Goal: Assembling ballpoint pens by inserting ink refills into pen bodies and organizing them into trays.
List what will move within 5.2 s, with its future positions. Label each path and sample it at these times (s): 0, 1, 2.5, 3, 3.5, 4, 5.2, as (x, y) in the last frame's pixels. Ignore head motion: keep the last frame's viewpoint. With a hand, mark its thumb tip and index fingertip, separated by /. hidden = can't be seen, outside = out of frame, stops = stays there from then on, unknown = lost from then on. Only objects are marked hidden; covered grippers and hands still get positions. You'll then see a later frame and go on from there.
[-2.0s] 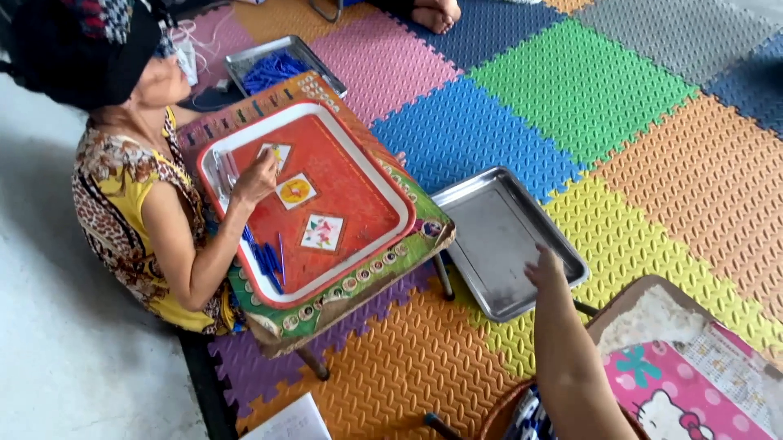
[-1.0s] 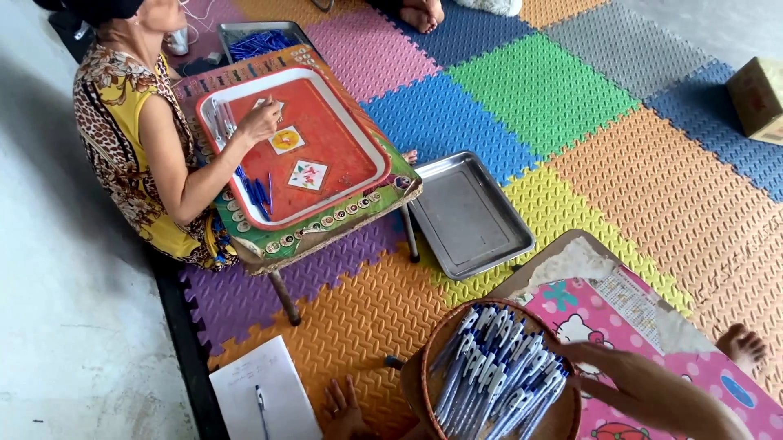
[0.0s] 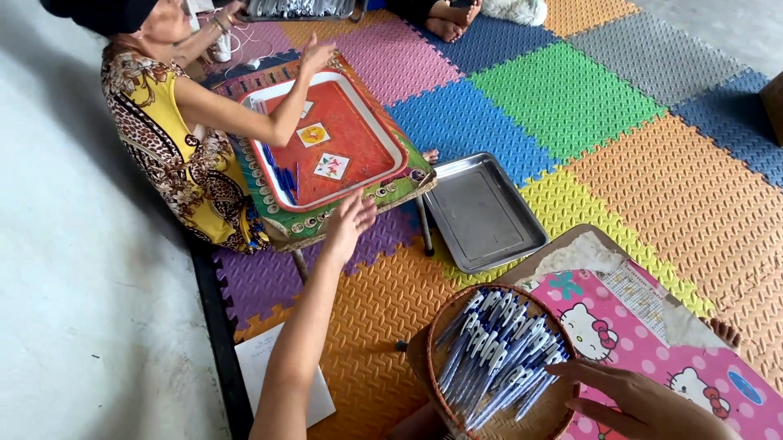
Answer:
large metal tray of pen parts: (300, 7) (425, 101) outside outside outside outside outside
round woven basket of pens: (502, 363) (502, 363) (502, 363) (502, 363) (502, 363) (465, 335) (475, 351)
left hand: (361, 199)/(362, 188) (351, 160)/(362, 159) outside outside outside outside (421, 399)/(413, 371)
right hand: (571, 402)/(542, 371) (624, 168)/(642, 153) outside outside outside outside outside

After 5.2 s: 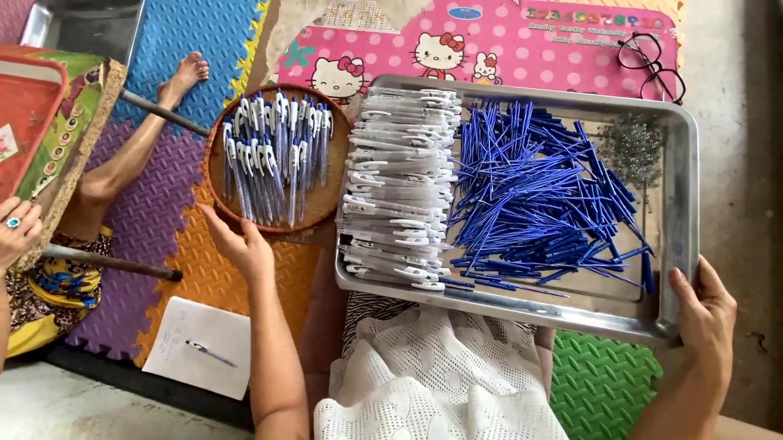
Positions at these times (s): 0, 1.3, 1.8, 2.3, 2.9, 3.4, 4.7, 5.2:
thin blue ink refill: hidden hidden hidden hidden (580, 161) (720, 149) (669, 155) (677, 155)
left hand: (240, 221)/(201, 206) (226, 187)/(193, 171) (323, 230)/(297, 198) (465, 295)/(473, 277) (468, 291)/(478, 277) stops

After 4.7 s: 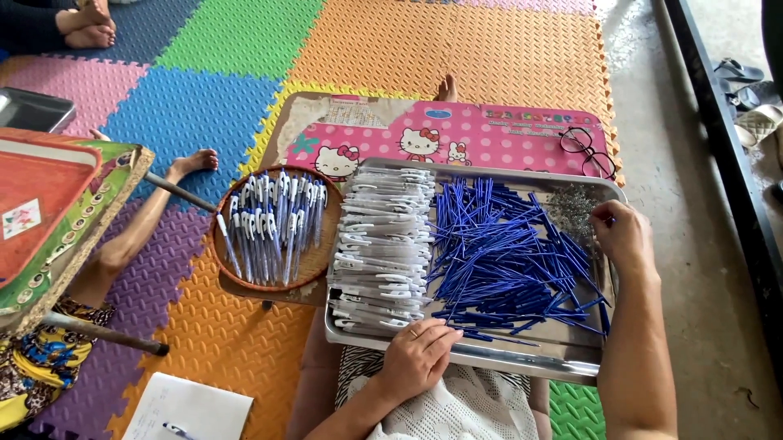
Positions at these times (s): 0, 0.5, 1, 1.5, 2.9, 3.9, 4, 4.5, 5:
thin blue ink refill: (611, 220) (615, 220) (608, 223) (610, 238) (619, 227) (600, 240) (610, 228) (588, 276) (526, 329)
small metal spring: hidden hidden hidden hidden hidden (514, 243) (512, 241) (474, 293) (455, 319)
left hand: (450, 349)/(462, 331) (451, 346)/(460, 330) (449, 345)/(459, 331) (449, 343)/(458, 331) (450, 346)/(459, 331) (512, 249)/(514, 242) (508, 246)/(510, 239) (471, 297)/(470, 286) (448, 325)/(449, 314)
right hand: (594, 220)/(592, 213) (575, 216)/(591, 218) (588, 215)/(584, 207) (599, 238)/(594, 235) (593, 215)/(596, 211) (563, 214)/(562, 210) (584, 215)/(588, 211) (546, 271)/(537, 258) (527, 331)/(533, 322)

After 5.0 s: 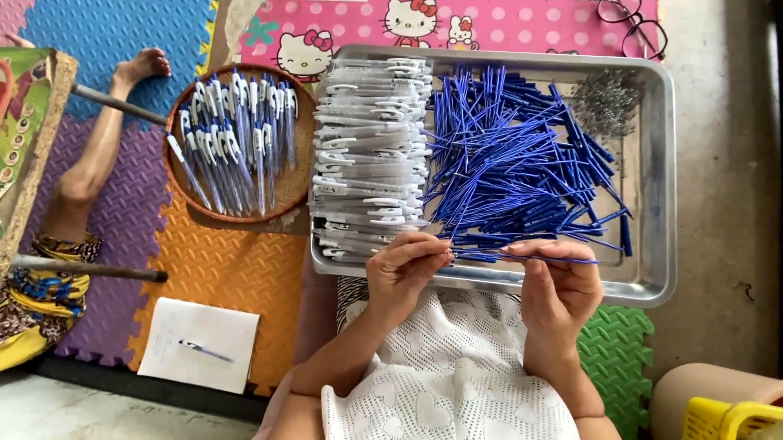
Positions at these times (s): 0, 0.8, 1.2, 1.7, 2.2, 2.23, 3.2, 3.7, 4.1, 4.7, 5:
thin blue ink refill: (538, 258) (487, 250) (479, 227) (493, 224) (533, 223) (533, 223) (503, 234) (479, 246) (448, 240) (388, 268) (385, 267)
clear pen barrel with white clip: hidden hidden hidden (365, 222) (364, 221) (364, 221) (402, 235) (410, 269) (405, 264) (393, 259) (390, 257)
small metal spring: (454, 251) (454, 262) (447, 234) (465, 228) (508, 223) (508, 223) (455, 236) (445, 254) hidden hidden hidden
left hand: (446, 257)/(447, 244) (462, 266)/(452, 260) (418, 239)/(421, 228) (365, 224)/(367, 219) (374, 227)/(372, 221) (377, 229)/(374, 222) (413, 237)/(416, 234) (419, 277)/(420, 260) (407, 270)/(414, 254) (398, 253)/(399, 236) (396, 250)/(396, 233)
right hand: (540, 261)/(546, 250) (506, 246)/(497, 242) (513, 223)/(504, 213) (506, 225)/(497, 214) (547, 227)/(539, 215) (547, 226)/(538, 215) (517, 238)/(508, 229) (484, 248)/(471, 244) (446, 245)/(432, 239) (458, 244)/(450, 205) (613, 217)/(597, 205)

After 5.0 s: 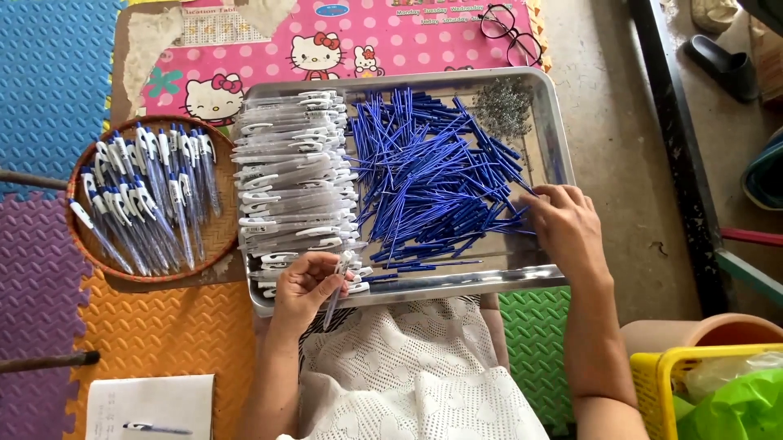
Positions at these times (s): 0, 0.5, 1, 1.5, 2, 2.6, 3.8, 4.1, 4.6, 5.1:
thin blue ink refill: (335, 297) (378, 299) (391, 298) (387, 288) (389, 290) (389, 286) (413, 277) (414, 280) (410, 281) (401, 272)
clear pen barrel with white clip: (338, 286) (381, 287) (394, 289) (391, 281) (394, 285) (395, 280) (415, 271) (416, 274) (411, 276) (402, 267)
dark blue pen plunger: (538, 215) (478, 237) (432, 269) (414, 278) (427, 260) (411, 263) (421, 243) (420, 245) (409, 254) (400, 249)
left hand: (342, 278)/(341, 261) (392, 284)/(388, 265) (402, 293)/(400, 273) (400, 291)/(394, 271) (404, 292)/(401, 276) (403, 287)/(401, 273) (411, 311)/(425, 284) (414, 316)/(428, 287) (414, 318)/(424, 287) (402, 294)/(407, 278)
right hand: (533, 210)/(518, 202) (480, 246)/(495, 203) (442, 276)/(437, 229) (428, 280)/(419, 270) (441, 255)/(445, 243) (422, 252)/(420, 253) (440, 227)/(426, 236) (436, 235)/(421, 244) (424, 260)/(399, 243) (385, 283)/(372, 259)

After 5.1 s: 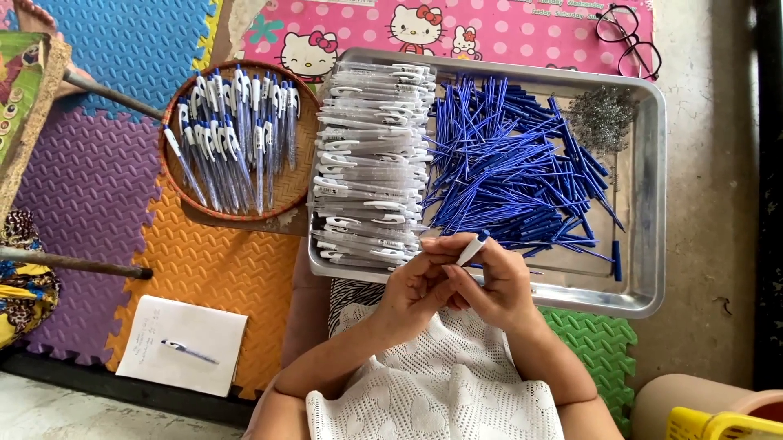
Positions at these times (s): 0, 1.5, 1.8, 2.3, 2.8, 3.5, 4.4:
clear pen barrel with white clip: (467, 254) (237, 137) (247, 157) hidden hidden hidden hidden
dark blue pen plunger: (483, 235) (236, 103) hidden hidden hidden hidden hidden
thin blue ink refill: hidden hidden hidden hidden hidden (459, 225) (671, 256)
left hand: (459, 282)/(467, 266) (240, 151)/(220, 134) (261, 163)/(246, 144) (423, 368)/(443, 331) (390, 282)/(357, 242) (368, 296)/(378, 285) (520, 194)/(532, 198)
right hand: (449, 267)/(442, 239) (592, 223)/(591, 211) (587, 222)/(583, 213) (584, 228)/(578, 222) (588, 228)/(580, 220) (466, 227)/(458, 223) (671, 273)/(678, 248)

